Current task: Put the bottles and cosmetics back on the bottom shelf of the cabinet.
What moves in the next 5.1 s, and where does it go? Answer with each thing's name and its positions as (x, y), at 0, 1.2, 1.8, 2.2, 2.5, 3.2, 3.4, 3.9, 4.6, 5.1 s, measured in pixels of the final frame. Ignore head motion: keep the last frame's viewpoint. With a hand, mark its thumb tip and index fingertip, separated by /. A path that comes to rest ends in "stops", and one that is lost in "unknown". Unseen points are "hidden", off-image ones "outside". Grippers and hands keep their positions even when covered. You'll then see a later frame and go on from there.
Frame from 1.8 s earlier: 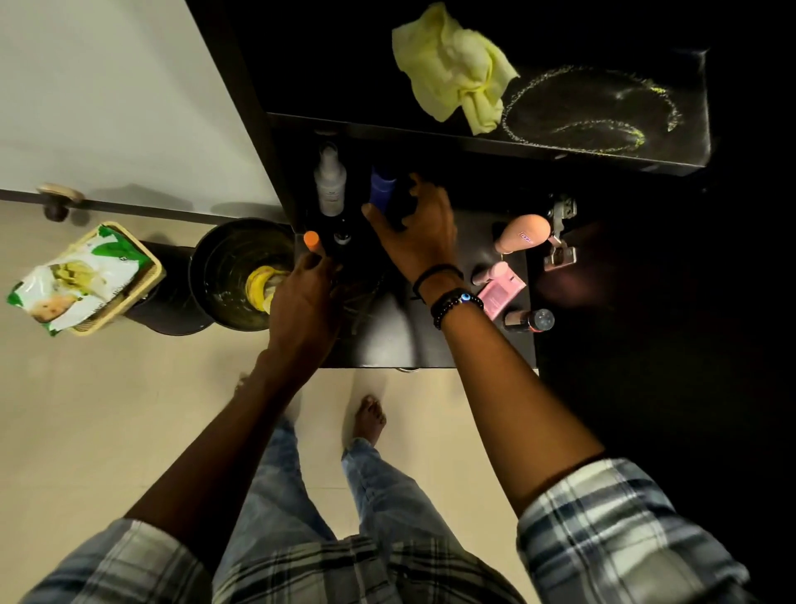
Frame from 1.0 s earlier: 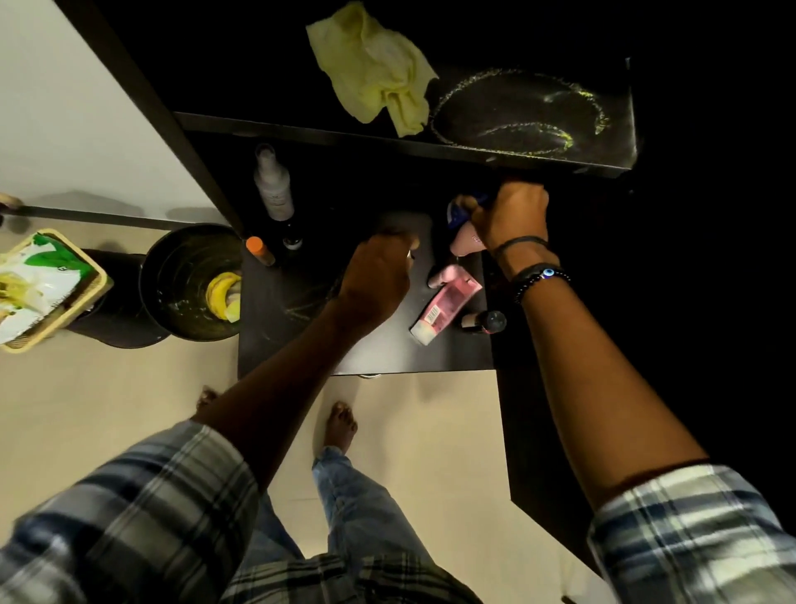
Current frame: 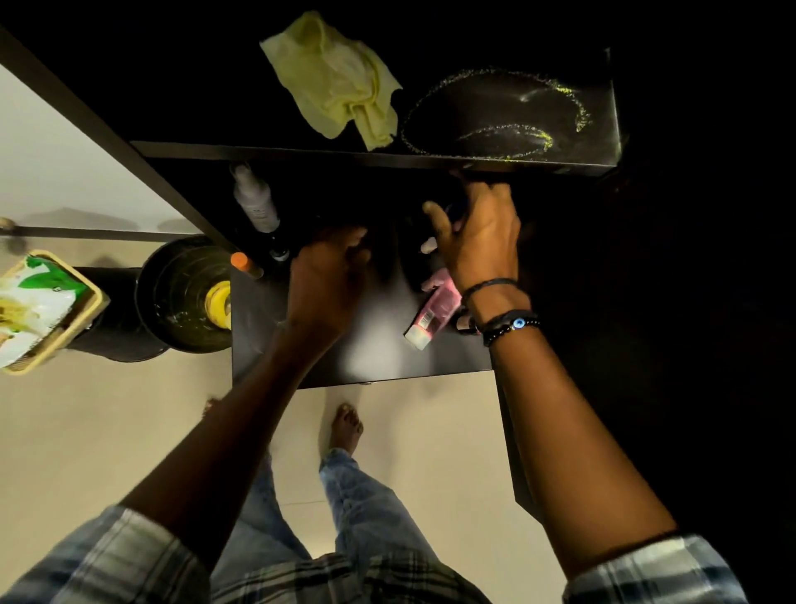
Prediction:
yellow cloth: (333, 82) (333, 82) (333, 82) (333, 82) (333, 82) (333, 82) (333, 82) (333, 82) (333, 82) (307, 66)
white spray bottle: (255, 201) (255, 201) (255, 201) (255, 201) (255, 201) (255, 203) (287, 202) (381, 211) (389, 217) (376, 223)
small orange-capped bottle: (245, 264) (369, 251) (411, 251) stops
small dark bottle: (279, 249) (402, 209) (413, 217) (409, 209) (407, 212) (403, 218) (403, 218) hidden hidden hidden
left hand: (361, 252)/(361, 230) (363, 249)/(367, 244) (409, 254)/(410, 237) (404, 257)/(403, 248) (367, 268)/(366, 258) (267, 289)/(261, 264) (272, 288)/(264, 261) (296, 297)/(292, 269) (293, 301)/(285, 269) (274, 326)/(274, 295)
right hand: (433, 207)/(456, 193) (421, 203)/(416, 186) (429, 221)/(424, 199) (429, 198)/(425, 190) (341, 199)/(343, 181) (250, 195)/(247, 168) (302, 193)/(297, 164) (396, 194)/(399, 179) (393, 221)/(406, 192) (315, 102)/(325, 32)

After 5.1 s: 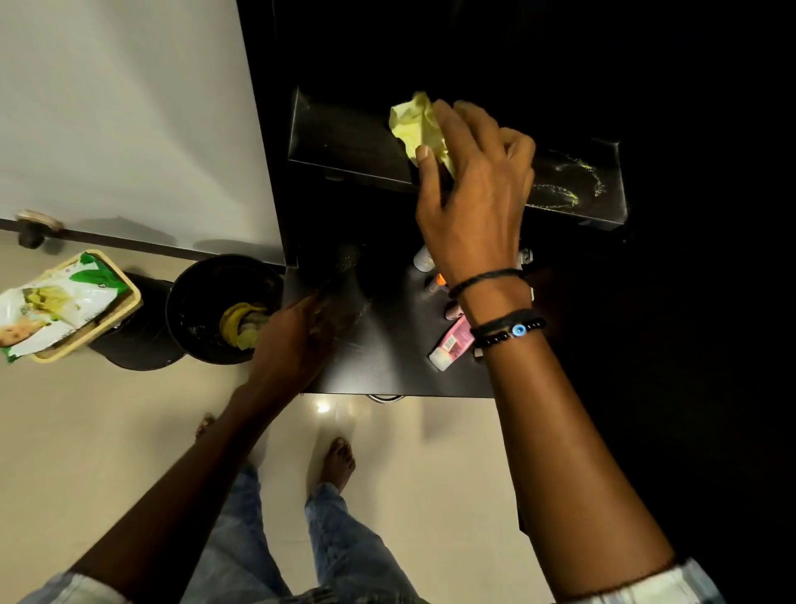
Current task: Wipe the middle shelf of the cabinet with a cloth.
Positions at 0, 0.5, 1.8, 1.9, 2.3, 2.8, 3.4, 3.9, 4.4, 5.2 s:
yellow cloth: (418, 126) (354, 303) (375, 255) (373, 229) (342, 352) (291, 329) (273, 347) (362, 338) (380, 231) (296, 279)
left hand: (328, 326)/(331, 300) (307, 372)/(284, 307) (309, 374)/(279, 296) (309, 375)/(279, 297) (310, 378)/(283, 297) (261, 338)/(260, 318) (252, 326)/(265, 329) (308, 306)/(283, 284) (312, 307)/(285, 281) (238, 323)/(251, 311)
right hand: (426, 149)/(439, 107) (380, 325)/(364, 306) (378, 279)/(377, 258) (373, 254)/(380, 234) (346, 386)/(342, 352) (302, 359)/(291, 330) (288, 372)/(273, 348) (377, 364)/(372, 342) (367, 256)/(377, 238) (318, 304)/(301, 278)

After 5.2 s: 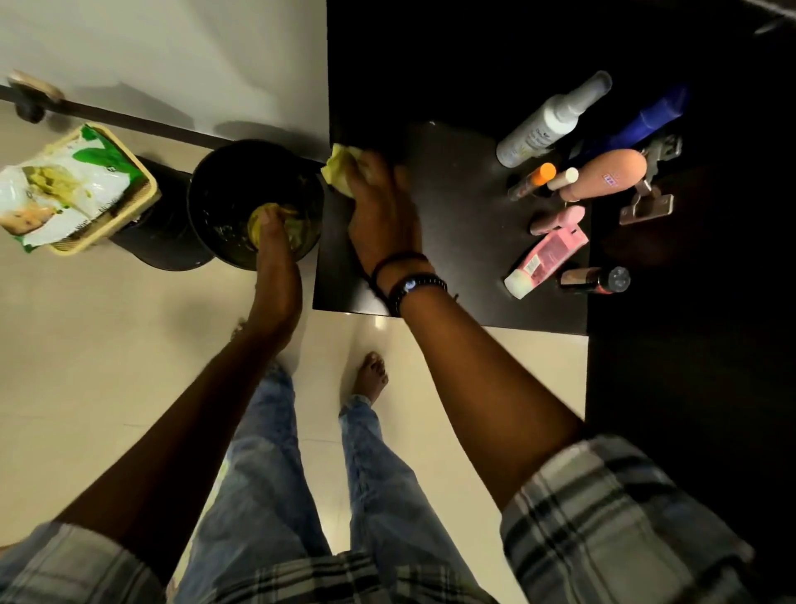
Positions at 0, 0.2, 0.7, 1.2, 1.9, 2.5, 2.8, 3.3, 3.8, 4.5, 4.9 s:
yellow cloth: (341, 168) (329, 208) (457, 285) (663, 83) (563, 18) outside outside outside outside outside outside
left hand: (271, 221)/(285, 208) (288, 205)/(318, 205) (372, 291)/(393, 278) outside outside outside outside outside outside outside outside
right hand: (370, 203)/(349, 167) (353, 242)/(343, 219) (480, 319)/(477, 300) outside (607, 120)/outside (634, 8)/outside outside outside outside outside outside

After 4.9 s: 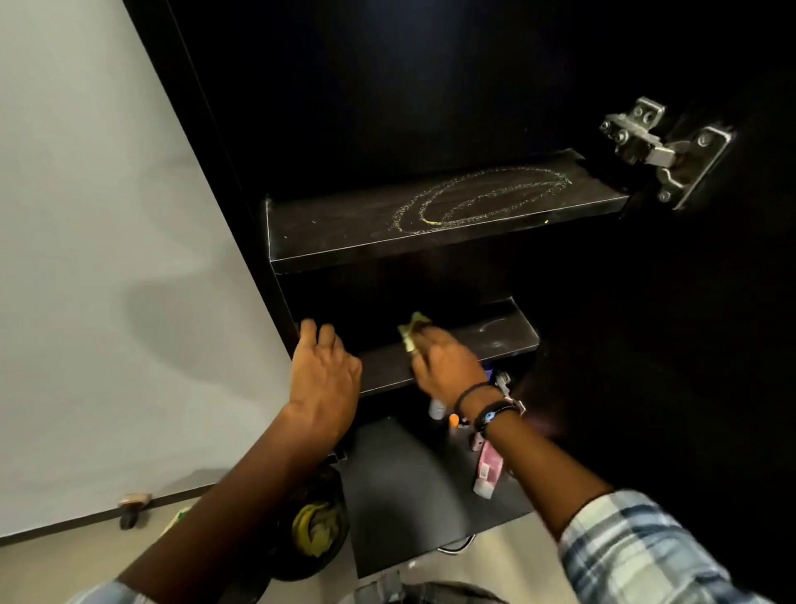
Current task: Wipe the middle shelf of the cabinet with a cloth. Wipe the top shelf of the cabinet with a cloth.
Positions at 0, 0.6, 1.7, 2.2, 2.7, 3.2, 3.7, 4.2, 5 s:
yellow cloth: (413, 330) hidden (441, 299) (500, 440) (500, 440) (490, 430) (488, 436) (487, 359) (403, 172)
left hand: (342, 374)/(335, 351) (353, 356)/(345, 343) (381, 304)/(404, 255) (376, 162)/(371, 132) (431, 201)/(420, 168) (433, 206)/(424, 178) (435, 206)/(426, 181) (431, 206)/(423, 180) (384, 125)/(404, 125)
right hand: (417, 351)/(406, 327) (336, 409)/(328, 385) (469, 322)/(445, 293) (519, 312)/(524, 282) (495, 491)/(496, 472) (484, 463)/(486, 453) (485, 466)/(483, 457) (501, 372)/(510, 374) (397, 229)/(401, 183)

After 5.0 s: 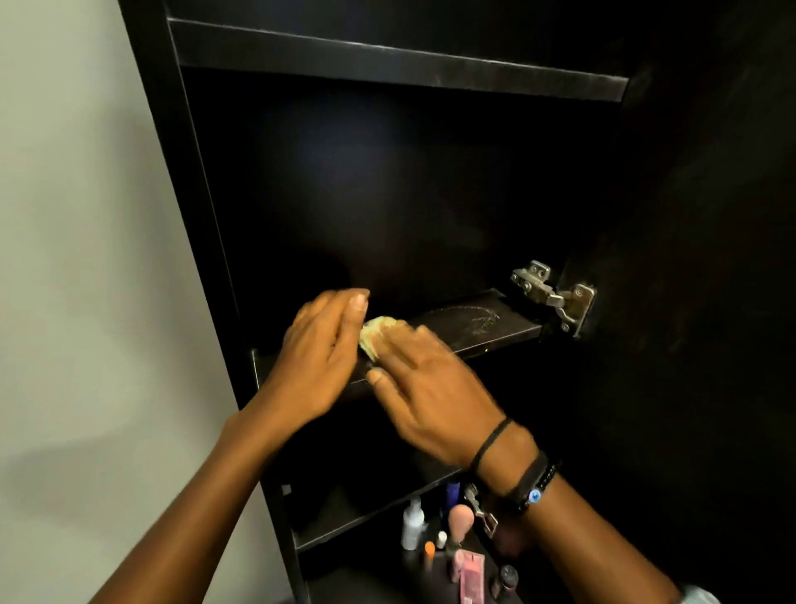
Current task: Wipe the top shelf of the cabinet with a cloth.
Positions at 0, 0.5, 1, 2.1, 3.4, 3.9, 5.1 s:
yellow cloth: (379, 336) (479, 297) hidden (484, 295) (363, 350) (477, 298) (476, 339)
left hand: (361, 300)/(372, 293) (356, 298)/(360, 302) (334, 312)/(352, 257) (347, 348)/(359, 307) (337, 332)/(344, 291) (332, 349)/(341, 328) (326, 361)/(343, 335)
right hand: (373, 373)/(371, 332) (464, 290)/(487, 321) (292, 410)/(307, 421) (462, 309)/(482, 298) (336, 390)/(335, 387) (488, 313)/(476, 309) (472, 367)/(468, 348)

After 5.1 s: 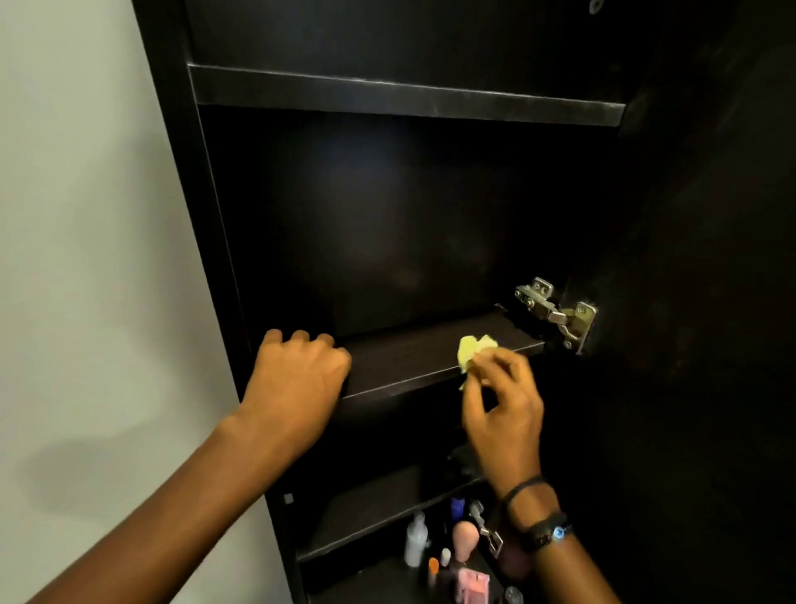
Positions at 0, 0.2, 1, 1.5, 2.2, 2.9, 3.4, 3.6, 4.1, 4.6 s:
yellow cloth: (475, 351) (350, 378) (357, 361) (416, 356) (550, 2) (434, 42) (406, 42) (416, 45) (459, 53) (496, 60)
left hand: (328, 369)/(346, 343) (329, 345)/(344, 328) (317, 363)/(302, 378) (340, 367)/(329, 364) (371, 82)/(363, 67) (308, 138)/(255, 53) (444, 86)/outside (463, 91)/outside (467, 100)/(438, 21) (459, 118)/(431, 35)
right hand: (473, 378)/(469, 359) (354, 417)/(340, 398) (346, 358)/(352, 358) (425, 362)/(405, 341) (540, 1)/outside (439, 46)/(444, 98) (425, 55)/(428, 97) (437, 43)/(440, 90) (527, 59)/(542, 94) (502, 24)/(523, 76)

